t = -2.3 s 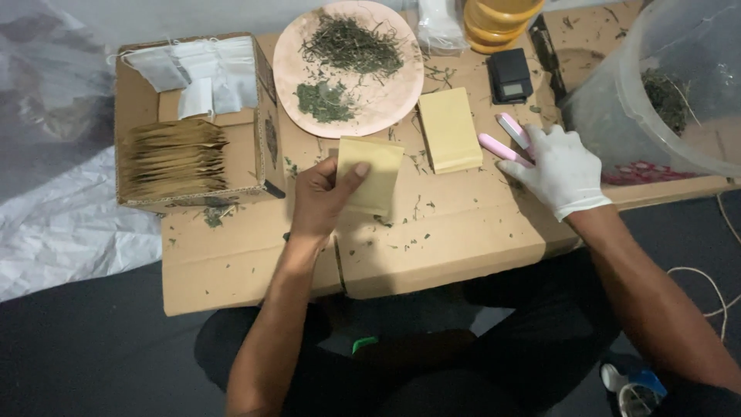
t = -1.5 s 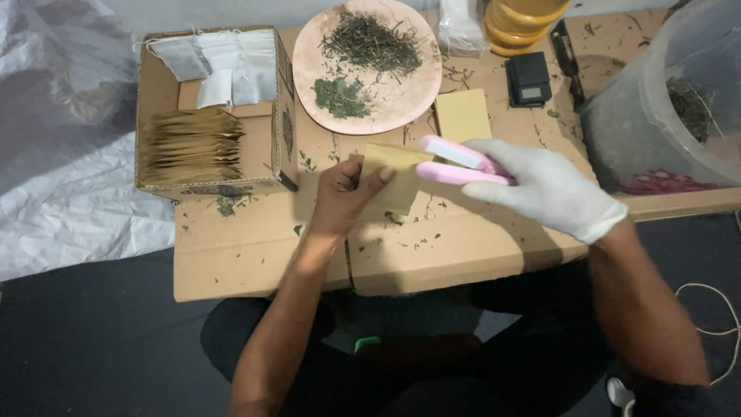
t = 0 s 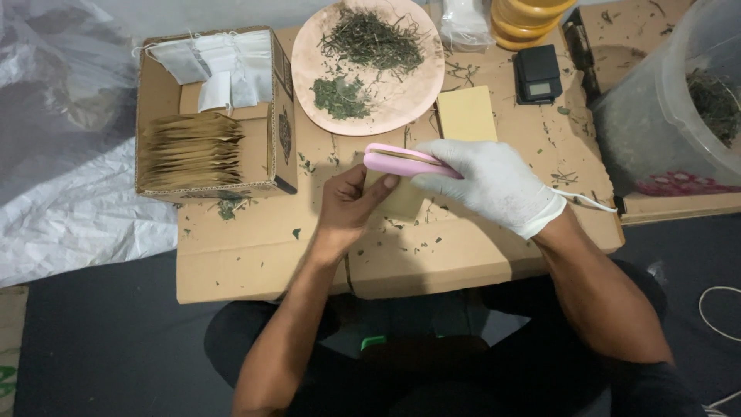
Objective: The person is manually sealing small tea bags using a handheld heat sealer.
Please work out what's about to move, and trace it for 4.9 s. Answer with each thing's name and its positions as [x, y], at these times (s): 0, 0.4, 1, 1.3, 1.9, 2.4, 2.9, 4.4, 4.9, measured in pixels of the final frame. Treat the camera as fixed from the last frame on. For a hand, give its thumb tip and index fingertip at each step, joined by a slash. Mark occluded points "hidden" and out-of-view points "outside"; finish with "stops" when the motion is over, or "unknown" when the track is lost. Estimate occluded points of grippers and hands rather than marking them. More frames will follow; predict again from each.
pink handheld heat sealer: [424, 166] [415, 168] [414, 181] [417, 181] [417, 178] [419, 178] [411, 181] [418, 179] [406, 202]
brown paper sachet: [399, 192] [392, 182] [390, 180] [388, 180] [395, 177] [397, 177] [389, 184] [394, 176] [395, 199]
left hand: [394, 180]/[397, 172] [386, 186]/[359, 123] [398, 193]/[412, 181] [397, 196]/[416, 184] [378, 183]/[386, 178] [382, 188]/[388, 182] [392, 201]/[423, 187] [365, 187]/[370, 181] [396, 198]/[388, 178]
right hand: [417, 187]/[413, 159] [416, 188]/[410, 160] [408, 191]/[398, 161] [407, 192]/[395, 162] [410, 188]/[401, 155] [413, 186]/[405, 159] [408, 195]/[401, 171] [412, 188]/[406, 159] [396, 212]/[393, 188]

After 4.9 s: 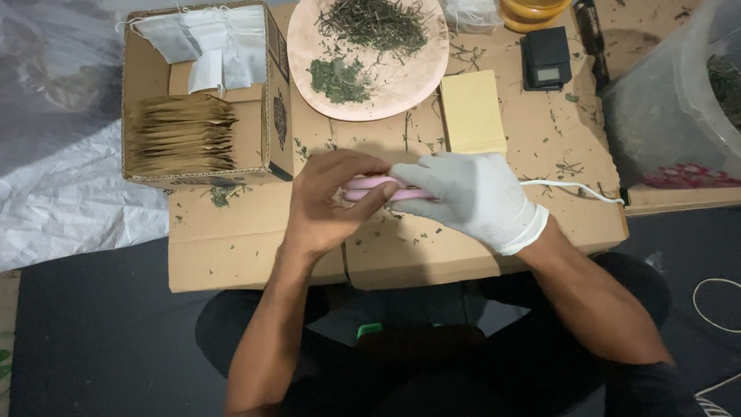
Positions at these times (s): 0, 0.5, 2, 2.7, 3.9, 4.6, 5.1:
pink handheld heat sealer: [405, 192] [401, 198] [406, 186] [407, 178] [406, 161] stops
brown paper sachet: [394, 189] [388, 193] [391, 186] [384, 174] [379, 186] stops
left hand: [395, 188]/[386, 167] [379, 184]/[380, 182] [378, 185]/[373, 171] [349, 166]/[361, 156] [352, 171]/[377, 164] stops
right hand: [395, 203]/[392, 177] [398, 213]/[397, 189] [402, 197]/[403, 175] [406, 189]/[401, 163] [413, 183]/[406, 156] [415, 185]/[409, 147] [416, 184]/[409, 150]

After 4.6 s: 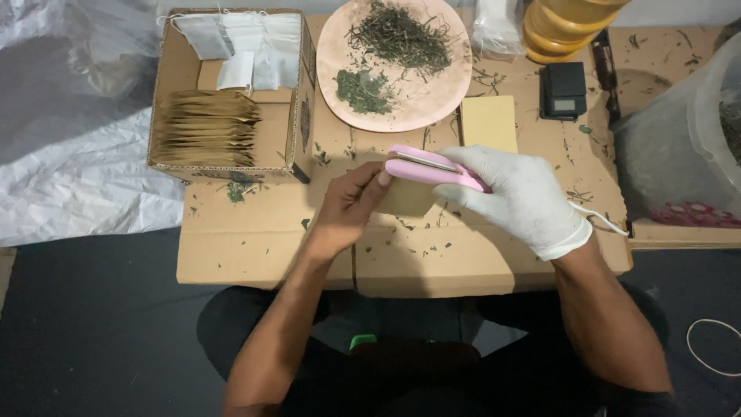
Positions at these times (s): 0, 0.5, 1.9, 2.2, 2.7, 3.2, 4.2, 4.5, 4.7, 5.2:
pink handheld heat sealer: [441, 173] [438, 174] [423, 189] [423, 188] [423, 189] [423, 189] [423, 192] [424, 192] [423, 189] [424, 183]
brown paper sachet: [413, 193] [411, 194] [394, 187] [407, 187] [408, 187] [405, 186] [397, 190] [398, 189] [405, 187] [404, 194]
left hand: [382, 175]/[405, 171] [381, 179]/[404, 170] [410, 191]/[405, 167] [402, 186]/[398, 164] [401, 187]/[400, 166] [390, 179]/[400, 164] [417, 198]/[411, 170] [414, 197]/[412, 170] [398, 187]/[401, 165] [403, 201]/[407, 164]
right hand: [443, 196]/[440, 159] [443, 195]/[439, 162] [417, 203]/[426, 181] [419, 205]/[425, 179] [419, 206]/[425, 179] [418, 208]/[422, 182] [415, 207]/[425, 188] [415, 206]/[425, 186] [414, 204]/[423, 182] [425, 202]/[424, 173]

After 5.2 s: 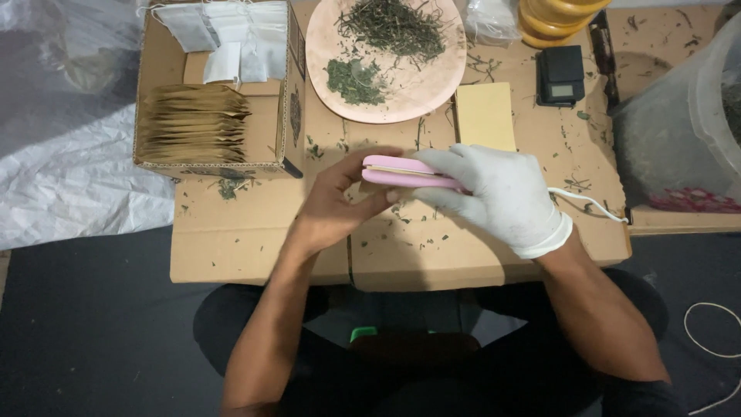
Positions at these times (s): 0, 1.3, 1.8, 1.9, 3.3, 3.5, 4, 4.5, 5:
pink handheld heat sealer: [419, 176] [429, 163] [466, 147] [480, 137] [549, 150] [551, 152] [552, 155] [556, 153] [564, 183]
brown paper sachet: [399, 188] [403, 185] [388, 168] [386, 163] [347, 144] [346, 146] [349, 148] [346, 143] [343, 141]
left hand: [398, 195]/[401, 157] [369, 169]/[396, 162] [362, 161]/[378, 152] [354, 157]/[369, 149] [317, 139]/[333, 151] [318, 143]/[330, 154] [319, 142]/[336, 150] [317, 139]/[330, 148] [314, 138]/[325, 155]
right hand: [420, 196]/[419, 166] [434, 185]/[428, 152] [462, 168]/[463, 119] [482, 162]/[486, 111] [535, 157]/[567, 155] [538, 165]/[566, 152] [540, 170]/[569, 147] [551, 169]/[574, 145] [551, 195]/[584, 197]

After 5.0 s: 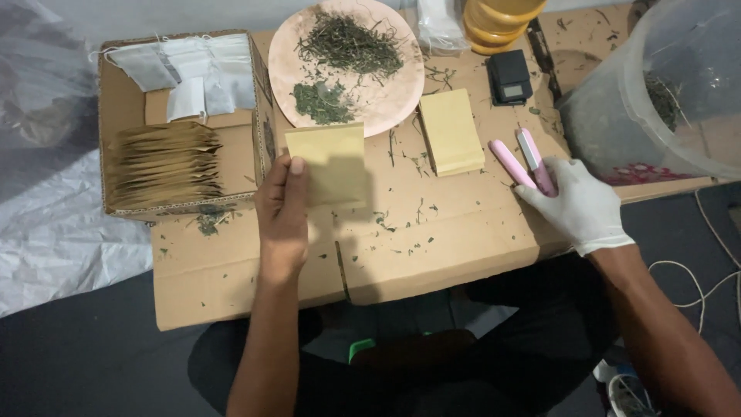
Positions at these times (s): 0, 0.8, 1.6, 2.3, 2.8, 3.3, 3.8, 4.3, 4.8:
pink handheld heat sealer: [531, 178] [511, 158] [518, 164] stops
brown paper sachet: [328, 164] [332, 169] [340, 164] [376, 163] [375, 167] [368, 203] [183, 57] [179, 88] [190, 85]
left hand: [299, 164]/[312, 180] [292, 170]/[315, 169] [305, 170]/[325, 156] [295, 171]/[304, 132] [323, 178]/[296, 131] [343, 213]/[357, 202] [147, 48]/[143, 32] [150, 83]/[145, 71] [155, 82]/[154, 63]
right hand: [521, 190]/[549, 188] [501, 160]/[532, 138] [385, 190]/[383, 175] [424, 164]/[423, 157] [423, 170]/[422, 161] [394, 205]/[381, 191] [422, 215]/[418, 201] stops

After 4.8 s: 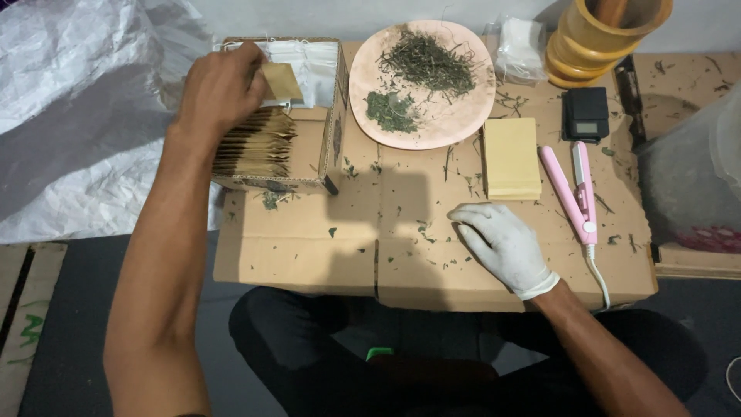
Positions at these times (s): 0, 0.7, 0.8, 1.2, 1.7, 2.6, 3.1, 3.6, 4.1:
brown paper sachet: [278, 82] [267, 100] [269, 101] [272, 115] [279, 116] [257, 113] stops
white tea bag: [278, 102] [278, 102] [278, 102] [278, 102] [278, 102] [278, 102] [291, 90] [261, 56] [375, 135]
left hand: [252, 77]/[255, 63] [245, 100]/[243, 89] [245, 99]/[248, 88] [286, 91]/[262, 107] [274, 102]/[258, 121] [271, 91]/[270, 88] [288, 88]/[269, 98] [242, 57]/[252, 40] [348, 149]/[376, 119]
right hand: [461, 230]/[454, 217] [460, 229]/[453, 217] [461, 229]/[454, 217] [460, 230]/[454, 217] [460, 229]/[454, 217] [460, 231]/[453, 217] [459, 230]/[452, 217] [460, 229]/[453, 217] [454, 211]/[457, 187]

